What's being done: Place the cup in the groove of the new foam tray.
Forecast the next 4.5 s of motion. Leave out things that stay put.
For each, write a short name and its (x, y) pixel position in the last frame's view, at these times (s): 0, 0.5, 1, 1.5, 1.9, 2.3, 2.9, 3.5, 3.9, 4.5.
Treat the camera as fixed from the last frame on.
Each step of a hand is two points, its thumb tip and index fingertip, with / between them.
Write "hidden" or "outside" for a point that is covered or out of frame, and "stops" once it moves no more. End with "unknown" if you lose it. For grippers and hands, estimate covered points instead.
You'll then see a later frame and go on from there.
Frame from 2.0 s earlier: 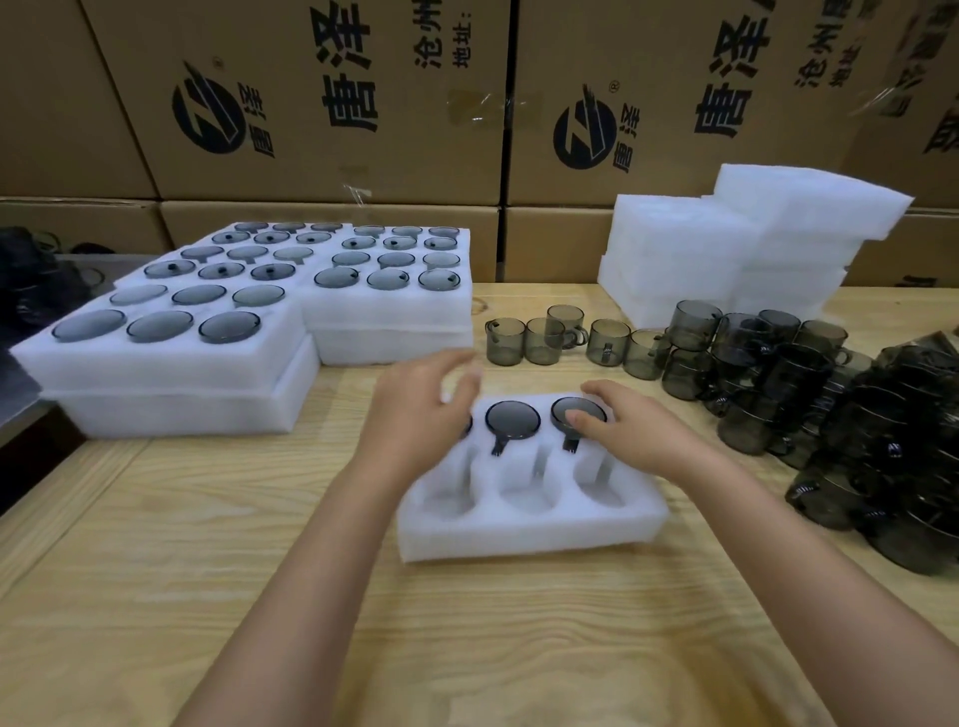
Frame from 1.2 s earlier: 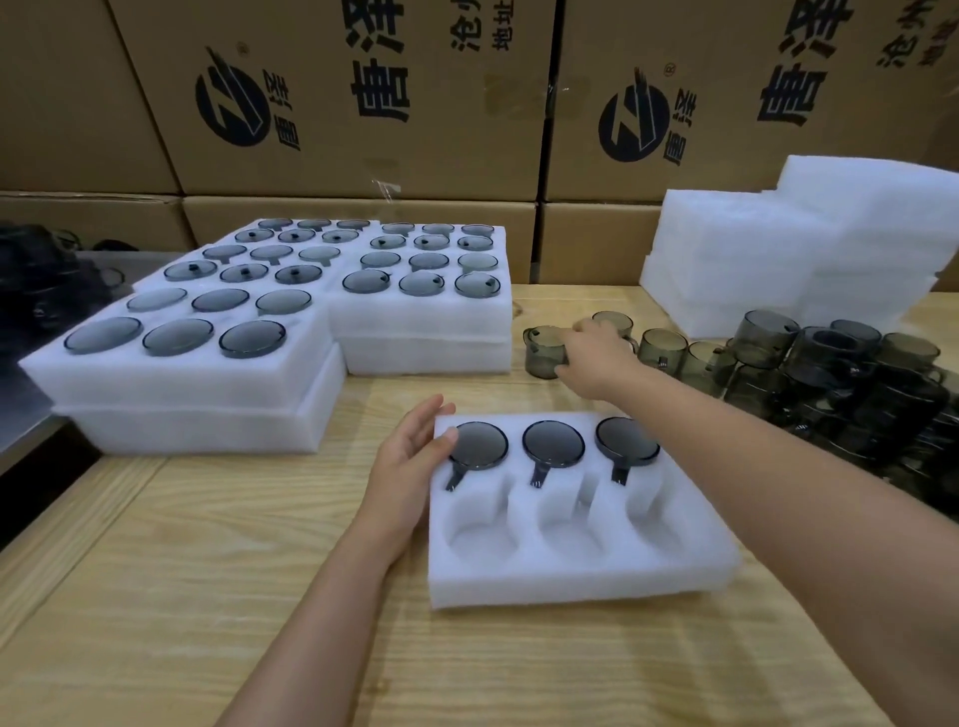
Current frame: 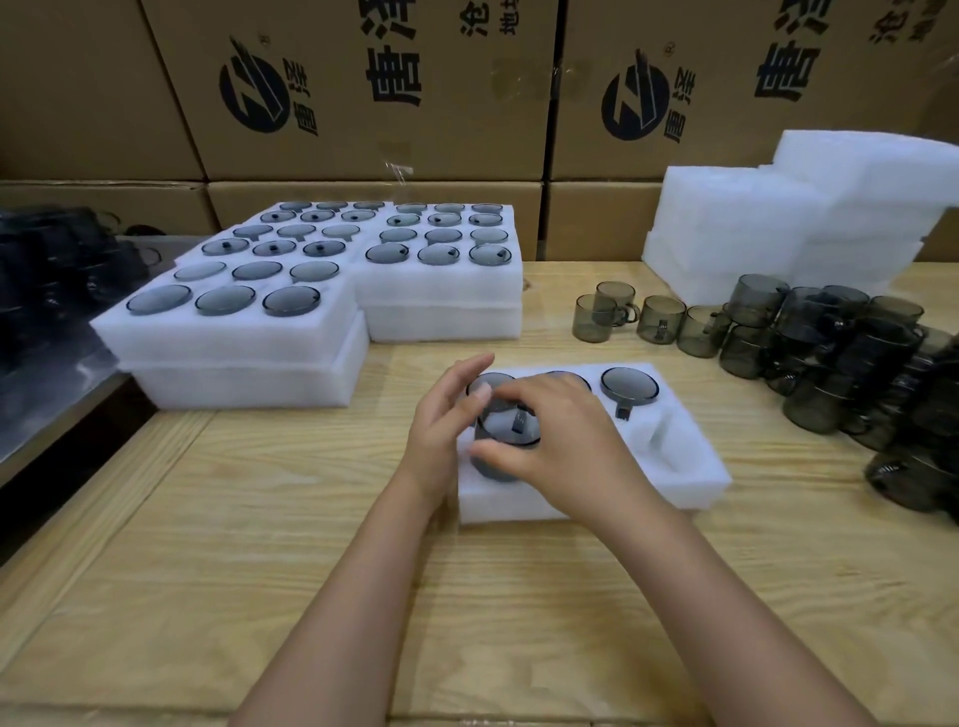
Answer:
white foam tray: (599, 447) (596, 445) (586, 437) (546, 406) (554, 402) (555, 404) (551, 407) (551, 394) stops
smoky glass cup: (505, 441) (498, 452) (494, 441) (485, 392) stops
smoky glass cup: (593, 318) (593, 318) (593, 318) (593, 318) (590, 318) (598, 305) (559, 395) (564, 402) (558, 408) (543, 389)
left hand: (488, 390)/(503, 365) (503, 399)/(500, 356) (471, 381)/(463, 343) (464, 380)/(456, 340) (471, 381)/(458, 340) (457, 376)/(456, 344) (474, 371)/(485, 345) (607, 451)/(542, 346) (598, 466)/(531, 379) (573, 416)/(531, 377)
right hand: (464, 442)/(480, 398) (491, 404)/(492, 372) (484, 399)/(499, 383) (514, 334)/(521, 310) (583, 314)/(589, 325) (592, 301)/(606, 307) (552, 409)/(571, 402) (560, 329)/(570, 303) (551, 362)/(561, 337) (641, 326)/(647, 323)

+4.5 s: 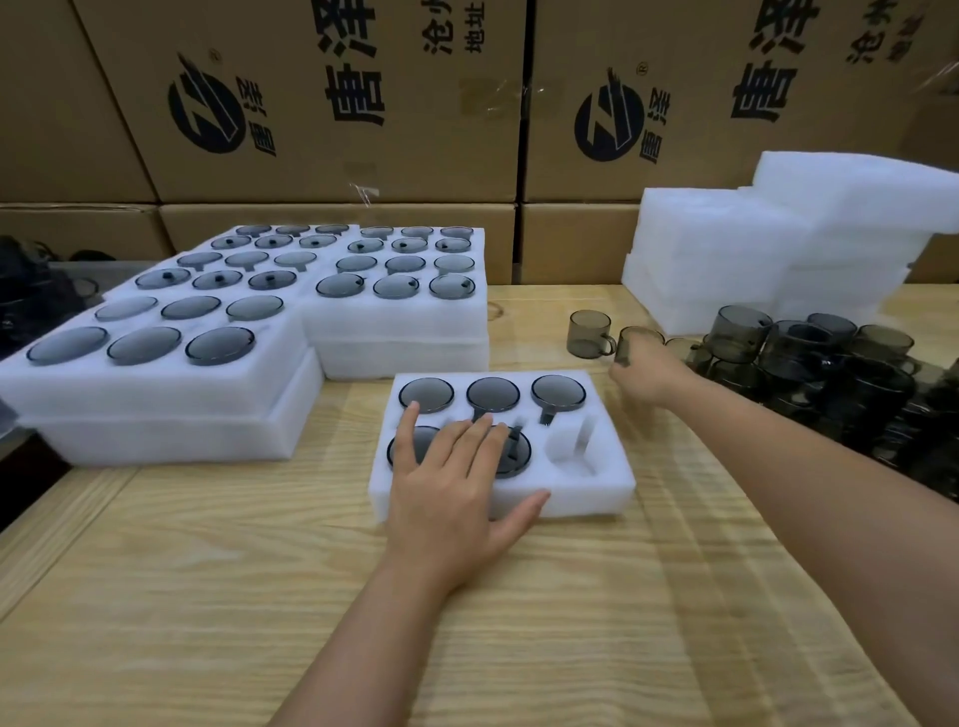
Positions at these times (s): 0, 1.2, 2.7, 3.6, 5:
white foam tray: (502, 447) (502, 447) (502, 447) (502, 447) (388, 404)
smoky glass cup: (414, 448) (414, 448) (414, 448) (414, 448) (317, 406)
smoky glass cup: (503, 451) (503, 451) (503, 451) (503, 451) (387, 404)
smoky glass cup: (638, 346) (675, 438) (585, 444) hidden (458, 401)
left hand: (535, 477)/(490, 429) (562, 500)/(549, 446) (636, 492)/(553, 382) (607, 488)/(555, 388) (354, 456)/(302, 451)
right hand: (616, 362)/(623, 358) (646, 441)/(675, 384) (570, 377)/(568, 371) (558, 422)/(555, 386) (463, 446)/(487, 377)

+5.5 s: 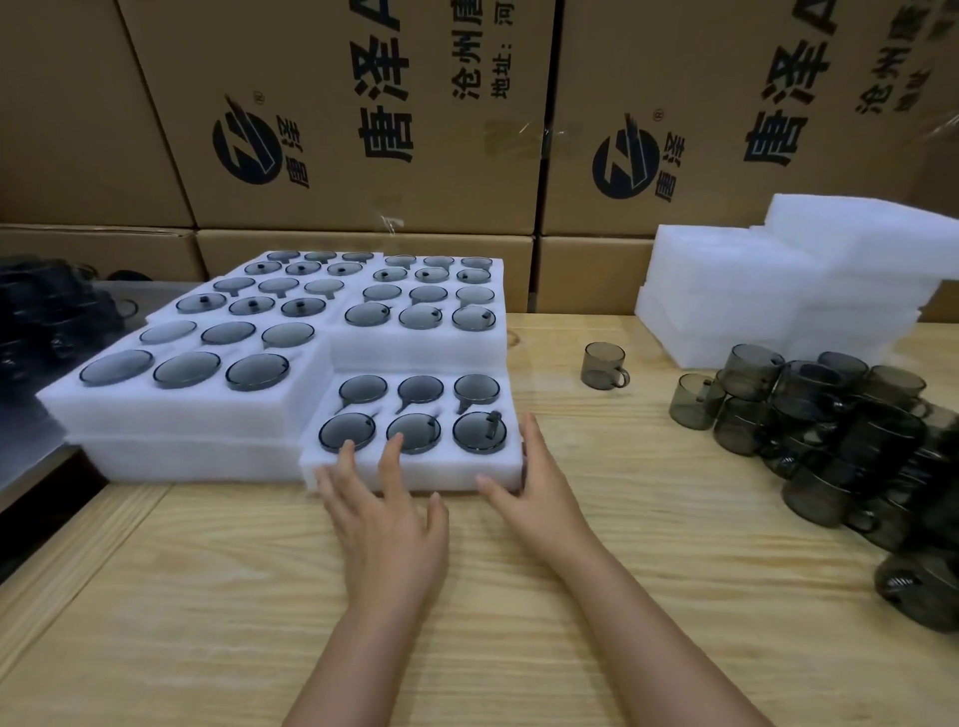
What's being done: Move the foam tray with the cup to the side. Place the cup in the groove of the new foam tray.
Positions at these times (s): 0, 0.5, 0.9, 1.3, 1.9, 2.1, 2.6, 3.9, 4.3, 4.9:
white foam tray: (730, 255) (730, 255) (724, 235) (674, 264) (609, 530) (637, 594) (574, 568) (577, 562) (584, 580) (581, 575)
smoky glass cup: hidden hidden hidden hidden hidden hidden hidden (939, 499) (635, 480) (495, 492)
left hand: (429, 498)/(386, 444) (430, 489)/(376, 449) (428, 487)/(372, 452) (428, 472)/(364, 431) (474, 519)/(453, 461) (485, 531)/(472, 457) (452, 484)/(451, 487) (437, 483)/(435, 464) (461, 502)/(454, 466) (489, 507)/(466, 451)
right hand: (478, 472)/(516, 401) (700, 250)/(731, 206) (705, 261)/(733, 255) (740, 343)/(750, 321) (754, 614)/(740, 601) (802, 625)/(780, 614) (707, 598)/(683, 559) (952, 495)/(955, 488) (659, 490)/(654, 477) (490, 481)/(490, 473)

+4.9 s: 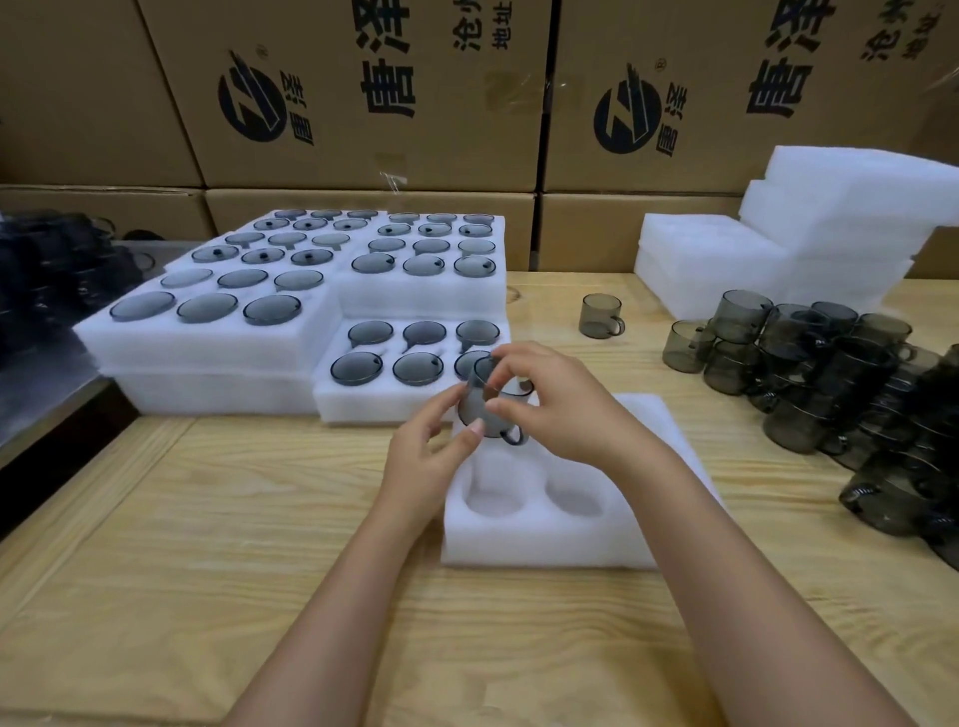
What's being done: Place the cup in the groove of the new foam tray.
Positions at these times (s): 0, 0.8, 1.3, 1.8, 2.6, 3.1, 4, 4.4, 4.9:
smoky glass cup: (601, 316) (601, 316) (601, 316) (597, 314) (608, 354) (574, 400) (575, 419) (564, 414) (569, 411)
left hand: (487, 425)/(467, 378) (537, 409)/(507, 351) (498, 428)/(479, 377) (478, 427)/(475, 390) (478, 424)/(472, 390) (475, 423)/(458, 384) (638, 482)/(559, 374) (498, 371)/(494, 363) (461, 398)/(454, 424)
right hand: (487, 400)/(488, 394) (484, 370)/(484, 339) (484, 377)/(498, 352) (598, 333)/(599, 302) (599, 351)/(611, 356) (562, 395)/(568, 358) (566, 375)/(564, 355) (569, 376)/(570, 396) (690, 299)/(702, 295)

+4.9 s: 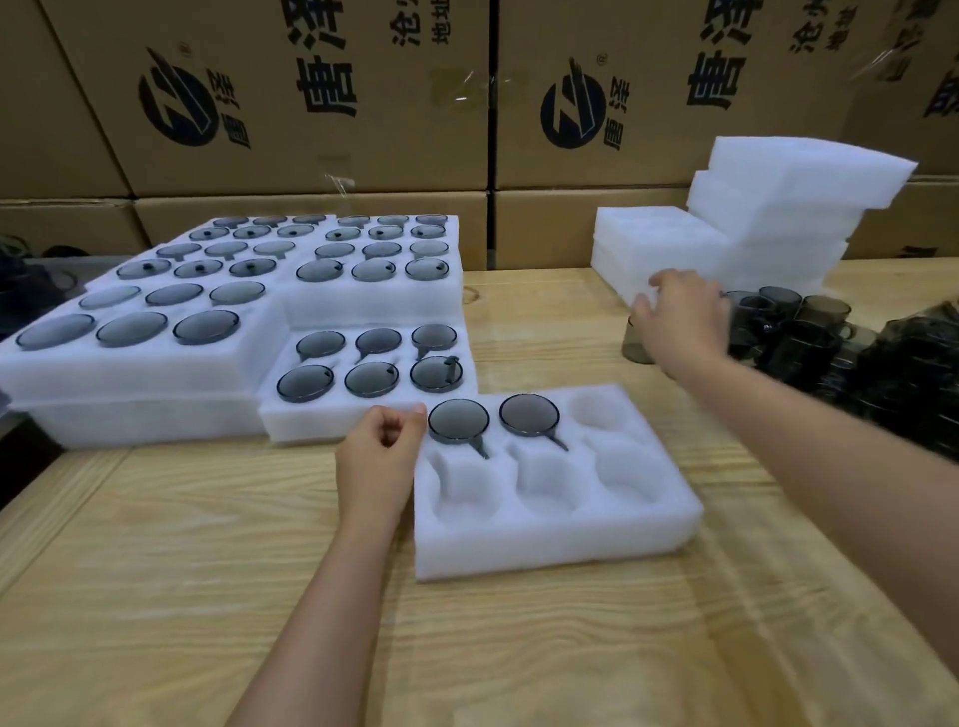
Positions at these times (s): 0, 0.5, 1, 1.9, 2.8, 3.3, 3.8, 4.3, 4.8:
smoky glass cup: (683, 304) (674, 304) (618, 339) (599, 404) stops
smoky glass cup: (836, 476) (836, 476) hidden hidden hidden (773, 471) (728, 464) (644, 473) (647, 470)
left hand: (418, 408)/(412, 435) (408, 403)/(410, 437) (400, 399)/(410, 436) (606, 414)/(560, 352) (378, 427)/(393, 418) (409, 433)/(411, 426) (409, 428)/(410, 418) (451, 434)/(466, 433) (517, 428)/(504, 404)
right hand: (643, 292)/(654, 287) (690, 300)/(687, 301) (605, 297)/(633, 297) (582, 343)/(577, 373) (794, 416)/(852, 407) (759, 439)/(758, 427) (713, 469)/(711, 410) (608, 450)/(634, 408) (592, 441)/(627, 423)

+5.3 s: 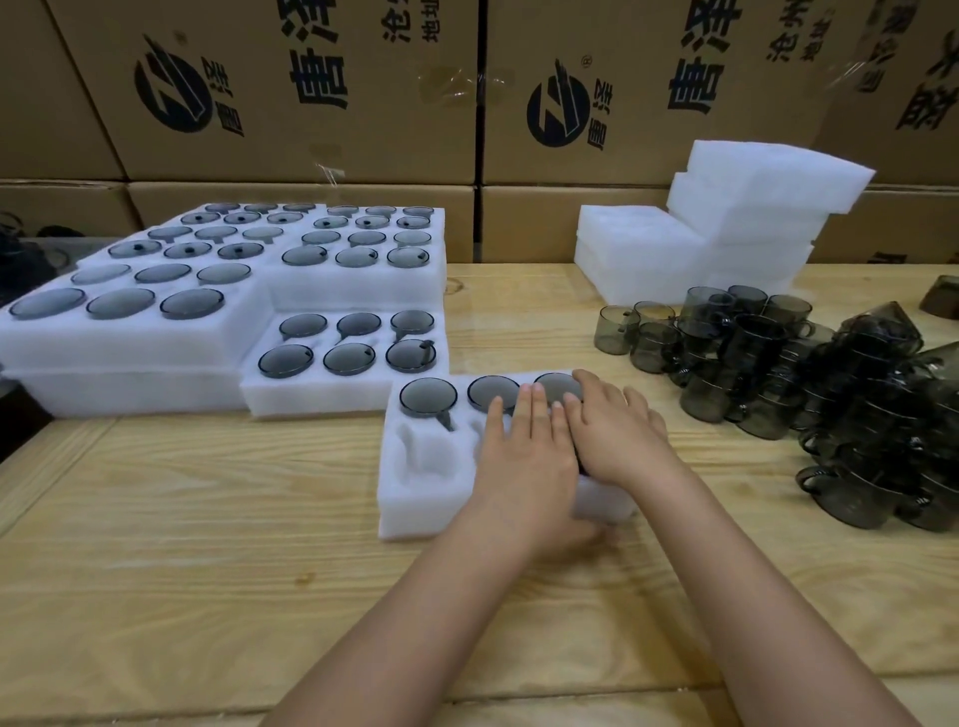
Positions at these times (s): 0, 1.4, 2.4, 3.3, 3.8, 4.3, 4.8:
smoky glass cup: (749, 348) (713, 346) (507, 435) (509, 450) stops
smoky glass cup: (707, 394) (707, 394) (707, 394) (707, 394) (707, 394) (705, 387) (609, 352)
left hand: (614, 514)/(555, 388) (398, 404)/(399, 380) (482, 471)/(487, 395) (541, 504)/(480, 383) (404, 414)/(408, 389) (403, 406)/(417, 386) (390, 401)/(399, 373)
right hand: (572, 393)/(578, 370) (694, 333)/(707, 330) (520, 463)/(532, 450) (506, 398)/(516, 368) (526, 365)/(533, 354) (678, 389)/(697, 383) (598, 363)/(622, 358)

